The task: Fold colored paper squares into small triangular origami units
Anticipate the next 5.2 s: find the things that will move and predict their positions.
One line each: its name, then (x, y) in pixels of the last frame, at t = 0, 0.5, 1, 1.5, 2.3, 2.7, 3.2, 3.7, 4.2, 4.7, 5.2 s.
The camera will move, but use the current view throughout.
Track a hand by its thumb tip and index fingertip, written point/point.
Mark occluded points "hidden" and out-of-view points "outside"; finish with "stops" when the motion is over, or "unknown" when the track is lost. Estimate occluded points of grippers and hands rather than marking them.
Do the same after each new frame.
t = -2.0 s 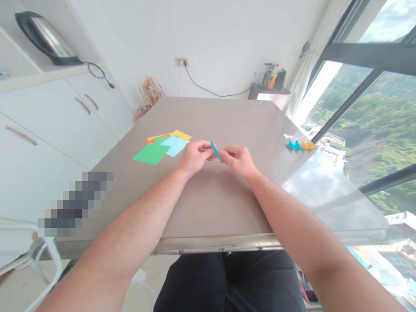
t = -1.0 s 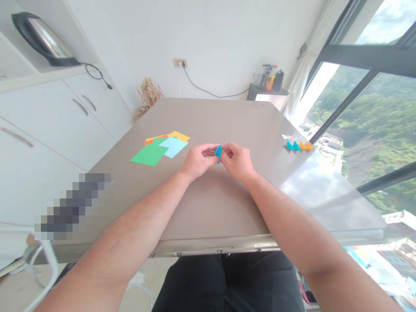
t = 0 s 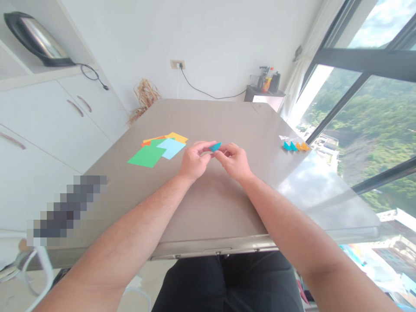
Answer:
folded turquoise origami paper: (215, 147) (217, 158) (217, 163) (217, 159) (216, 160) (215, 158) (216, 157) (216, 155) (214, 151) (215, 152) (214, 155)
left hand: (214, 154)/(217, 144) (215, 153)/(215, 156) (217, 161)/(213, 165) (214, 160)/(211, 161) (212, 162)/(211, 161) (211, 160)/(210, 160) (214, 157)/(210, 159) (217, 152)/(213, 153) (215, 148)/(209, 147) (215, 151)/(210, 147) (215, 150)/(212, 145)
right hand: (216, 154)/(216, 155) (217, 158)/(221, 162) (220, 164)/(221, 166) (222, 161)/(224, 164) (217, 163)/(219, 166) (218, 162)/(219, 164) (218, 161)/(221, 161) (218, 151)/(221, 154) (217, 150)/(221, 151) stops

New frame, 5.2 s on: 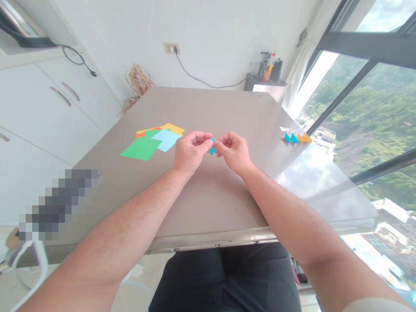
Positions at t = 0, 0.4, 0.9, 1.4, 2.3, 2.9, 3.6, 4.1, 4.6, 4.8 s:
left hand: (213, 142)/(210, 137) (211, 141)/(209, 139) (207, 140)/(203, 136) (208, 145)/(210, 141) (221, 144)/(213, 143) (221, 143)/(214, 145) (222, 147)/(215, 148) stops
right hand: (212, 142)/(220, 145) (211, 143)/(219, 146) (205, 147)/(212, 156) (210, 143)/(217, 153) (214, 143)/(215, 143) (215, 143)/(218, 147) (218, 141)/(220, 143) (220, 144)/(223, 147) (219, 141)/(221, 146) (216, 143)/(219, 146)

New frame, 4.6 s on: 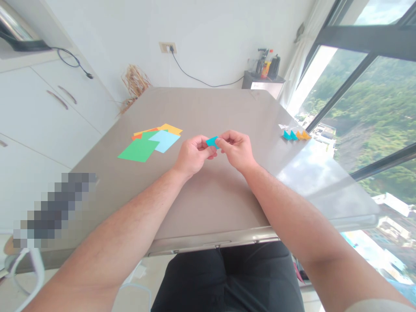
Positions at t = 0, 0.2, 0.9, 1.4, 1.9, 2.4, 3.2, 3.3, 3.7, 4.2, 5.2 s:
left hand: (221, 146)/(214, 149) (221, 148)/(214, 150) (211, 144)/(211, 142) (212, 143)/(207, 139) (213, 144)/(209, 137) (214, 145)/(210, 142) (214, 143)/(208, 141) (213, 144)/(209, 141) (214, 145)/(211, 141) stops

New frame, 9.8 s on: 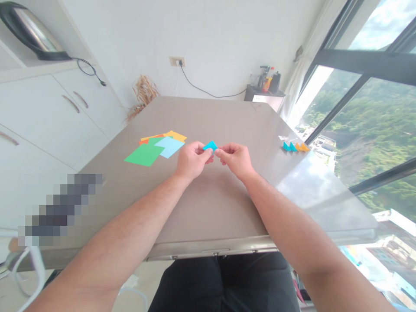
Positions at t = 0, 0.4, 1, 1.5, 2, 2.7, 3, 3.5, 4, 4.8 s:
folded turquoise origami paper: (211, 146) (221, 147) (215, 151) stops
left hand: (214, 150)/(209, 153) (217, 155)/(217, 147) (217, 154)/(212, 151) (214, 155)/(208, 153) (215, 150)/(210, 150) stops

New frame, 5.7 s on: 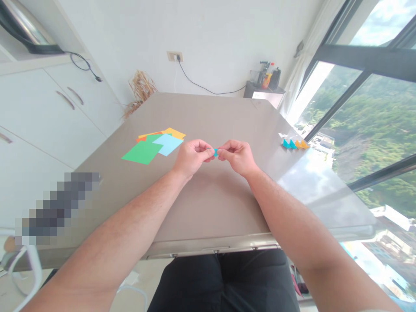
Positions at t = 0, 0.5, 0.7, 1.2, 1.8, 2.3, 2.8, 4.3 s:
left hand: (217, 151)/(212, 152) (216, 151)/(213, 151) (216, 150)/(213, 149) (216, 150)/(214, 147) (220, 156)/(219, 147) (215, 155)/(218, 145) (217, 153)/(217, 147) (214, 148)/(212, 147)
right hand: (218, 152)/(220, 155) (216, 151)/(219, 155) (216, 150)/(218, 153) (215, 153)/(218, 155) (215, 154)/(218, 153) (217, 153)/(217, 152) (220, 153)/(216, 151) (220, 150)/(217, 147)

